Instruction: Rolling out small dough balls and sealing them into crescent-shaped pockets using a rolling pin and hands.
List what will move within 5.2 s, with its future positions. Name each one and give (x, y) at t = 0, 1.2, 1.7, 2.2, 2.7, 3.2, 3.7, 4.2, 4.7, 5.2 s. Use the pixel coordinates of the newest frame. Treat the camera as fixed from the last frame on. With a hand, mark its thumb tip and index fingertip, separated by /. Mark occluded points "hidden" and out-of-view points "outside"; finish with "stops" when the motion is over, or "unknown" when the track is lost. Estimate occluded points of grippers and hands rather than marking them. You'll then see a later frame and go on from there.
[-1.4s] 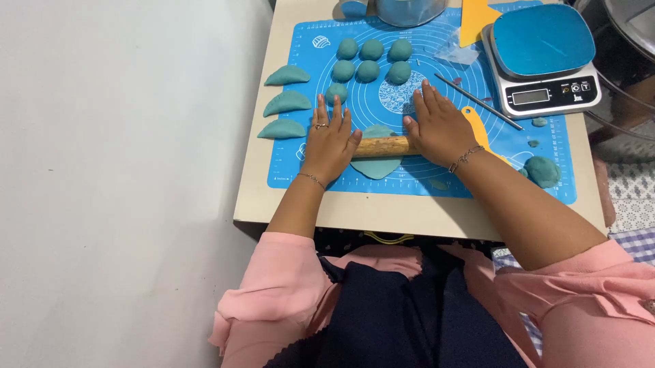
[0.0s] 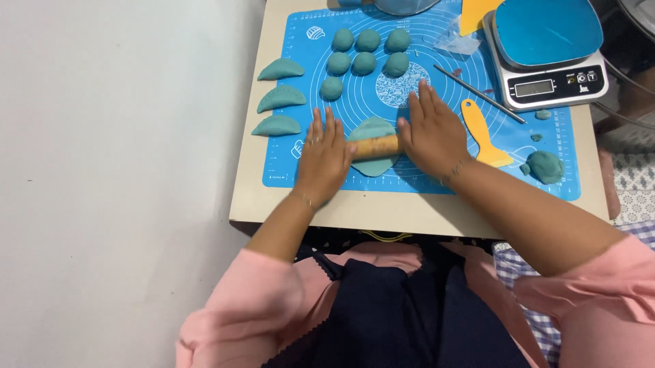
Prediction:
wooden rolling pin: (376, 147) (376, 136) (380, 167) (378, 131) (377, 162) (379, 142) (382, 129) (377, 160) (371, 170) (381, 158)
left hand: (353, 145)/(337, 120) (351, 134)/(335, 113) (359, 192)/(340, 159) (351, 109)/(332, 82) (355, 183)/(335, 150) (354, 139)/(333, 117) (348, 109)/(337, 73) (358, 179)/(338, 148) (357, 200)/(333, 164) (358, 163)/(335, 135)
right hand: (401, 120)/(413, 93) (403, 112)/(421, 84) (410, 173)/(424, 144) (397, 92)/(411, 63) (404, 164)/(415, 133) (402, 121)/(413, 97) (402, 92)/(409, 60) (405, 163)/(413, 131) (399, 188)/(411, 148) (411, 167)/(409, 142)

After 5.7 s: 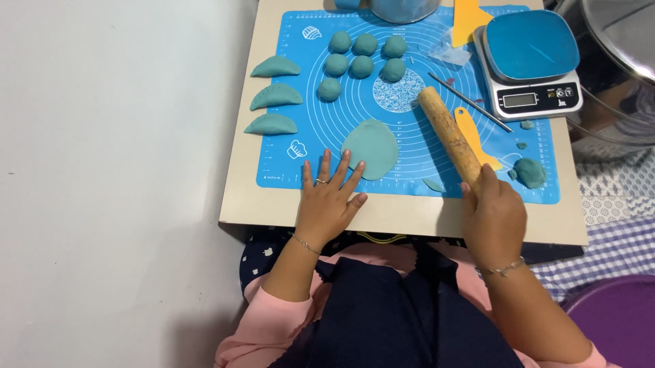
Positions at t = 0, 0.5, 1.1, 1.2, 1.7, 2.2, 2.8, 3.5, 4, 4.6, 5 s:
wooden rolling pin: (454, 143) (447, 137) (446, 142) (446, 142) (446, 142) (446, 142) (446, 142) (447, 138) (392, 160) (385, 154) (390, 181)
left hand: (369, 196)/(363, 164) (369, 194)/(361, 163) (363, 187)/(348, 157) (363, 187)/(348, 157) (355, 177)/(327, 148) (352, 150)/(345, 142) (353, 143)/(351, 136) (369, 185)/(346, 163) (355, 171)/(340, 144) (368, 127)/(358, 98) (370, 179)/(357, 144)
right hand: (463, 183)/(486, 167) (441, 176)/(457, 148) (372, 132)/(380, 113) (371, 130)/(383, 114) (371, 132)/(369, 132) (397, 140)/(397, 123) (395, 157)/(398, 139) (446, 176)/(467, 151) (429, 171)/(415, 153) (418, 132)/(422, 116) (420, 187)/(425, 157)

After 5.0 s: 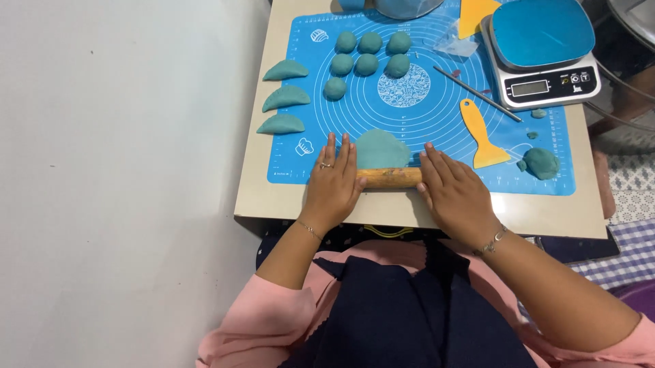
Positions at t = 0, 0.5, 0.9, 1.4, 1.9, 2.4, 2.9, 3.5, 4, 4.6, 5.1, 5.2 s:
wooden rolling pin: (390, 178) (386, 146) (389, 174) (383, 135) (383, 168) (382, 138) (380, 134) (381, 138) (381, 123) (381, 147) (380, 158) (380, 149)
left hand: (368, 176)/(354, 144) (367, 117)/(348, 93) (371, 180)/(353, 144) (362, 94)/(343, 66) (366, 170)/(351, 138) (367, 113)/(347, 82) (362, 100)/(342, 70) (363, 117)/(347, 92) (362, 82)/(341, 56) (363, 140)/(345, 120) (359, 164)/(343, 140) (360, 144)/(343, 123)
right hand: (417, 182)/(422, 152) (412, 114)/(421, 94) (414, 169)/(428, 142) (411, 89)/(425, 60) (409, 166)/(421, 136) (404, 103)/(414, 77) (403, 99)/(417, 70) (404, 111)/(418, 82) (408, 74)/(425, 44) (409, 129)/(422, 109) (412, 154)/(423, 128) (410, 134)/(424, 110)

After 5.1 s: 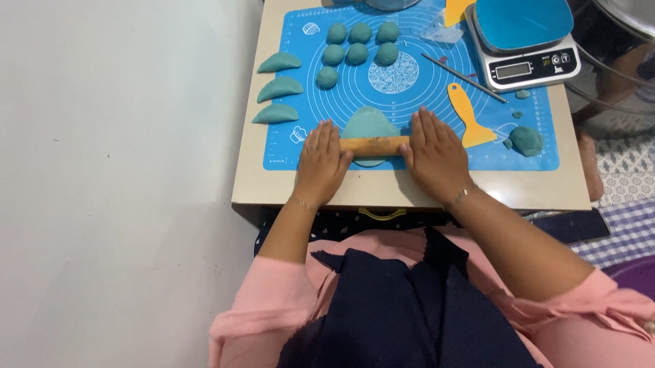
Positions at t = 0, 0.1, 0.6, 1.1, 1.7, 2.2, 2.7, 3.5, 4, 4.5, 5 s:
wooden rolling pin: (374, 147) (373, 139) (373, 163) (412, 136) (434, 121) (437, 103) stops
left hand: (352, 152)/(337, 129) (353, 132)/(336, 113) (352, 184)/(336, 149) (377, 187)/(366, 150) (379, 196)/(376, 165) (376, 189)/(370, 164) (352, 168)/(346, 153) (352, 144)/(345, 137) (346, 128)/(343, 121) (373, 158)/(367, 137) (376, 163)/(357, 139)
right hand: (403, 141)/(414, 116) (401, 121)/(415, 98) (405, 182)/(411, 148) (433, 166)/(450, 147) (432, 151)/(451, 138) (378, 127)/(382, 107) (360, 117)/(357, 110) (381, 99)/(378, 101) (389, 124)/(387, 117) (407, 112)/(404, 102) (522, 149)/(548, 131)

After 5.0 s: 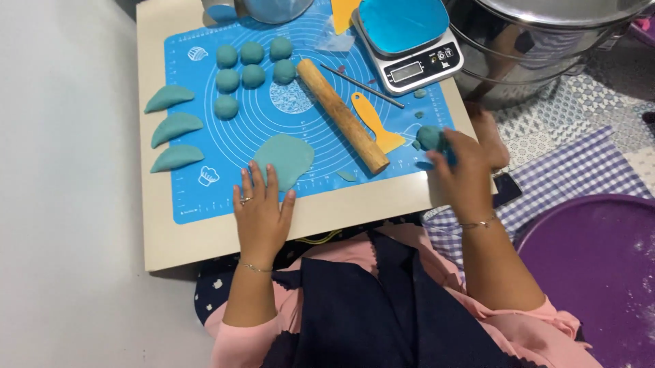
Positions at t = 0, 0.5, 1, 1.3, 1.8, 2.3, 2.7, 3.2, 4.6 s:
right hand: (427, 153)/(444, 133) (430, 146)/(437, 134) (440, 146)/(434, 135) (445, 154)/(435, 137) (456, 154)/(434, 139) (468, 151)/(465, 142) (444, 149)/(442, 138) (441, 145)/(430, 141) (450, 146)/(437, 142)

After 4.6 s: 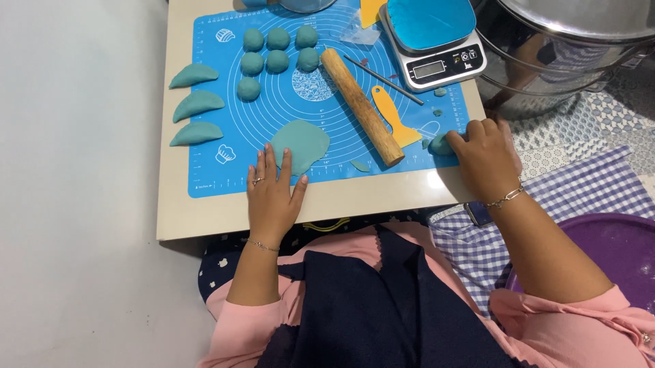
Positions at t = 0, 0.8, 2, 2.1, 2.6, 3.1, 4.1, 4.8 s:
small teal dough piece: hidden (477, 129) hidden hidden (293, 138) stops
left hand: (307, 175)/(288, 151) (305, 178)/(287, 152) (304, 177)/(283, 152) (302, 177)/(281, 153) (292, 173)/(270, 152) (298, 170)/(282, 147) (303, 169)/(286, 147) (307, 167)/(292, 146)
right hand: (466, 142)/(453, 137) (484, 139)/(463, 124) (360, 159)/(358, 153) (352, 147)/(348, 144) (296, 136)/(290, 143) (300, 139)/(291, 134) (321, 130)/(298, 127) (305, 152)/(288, 140)

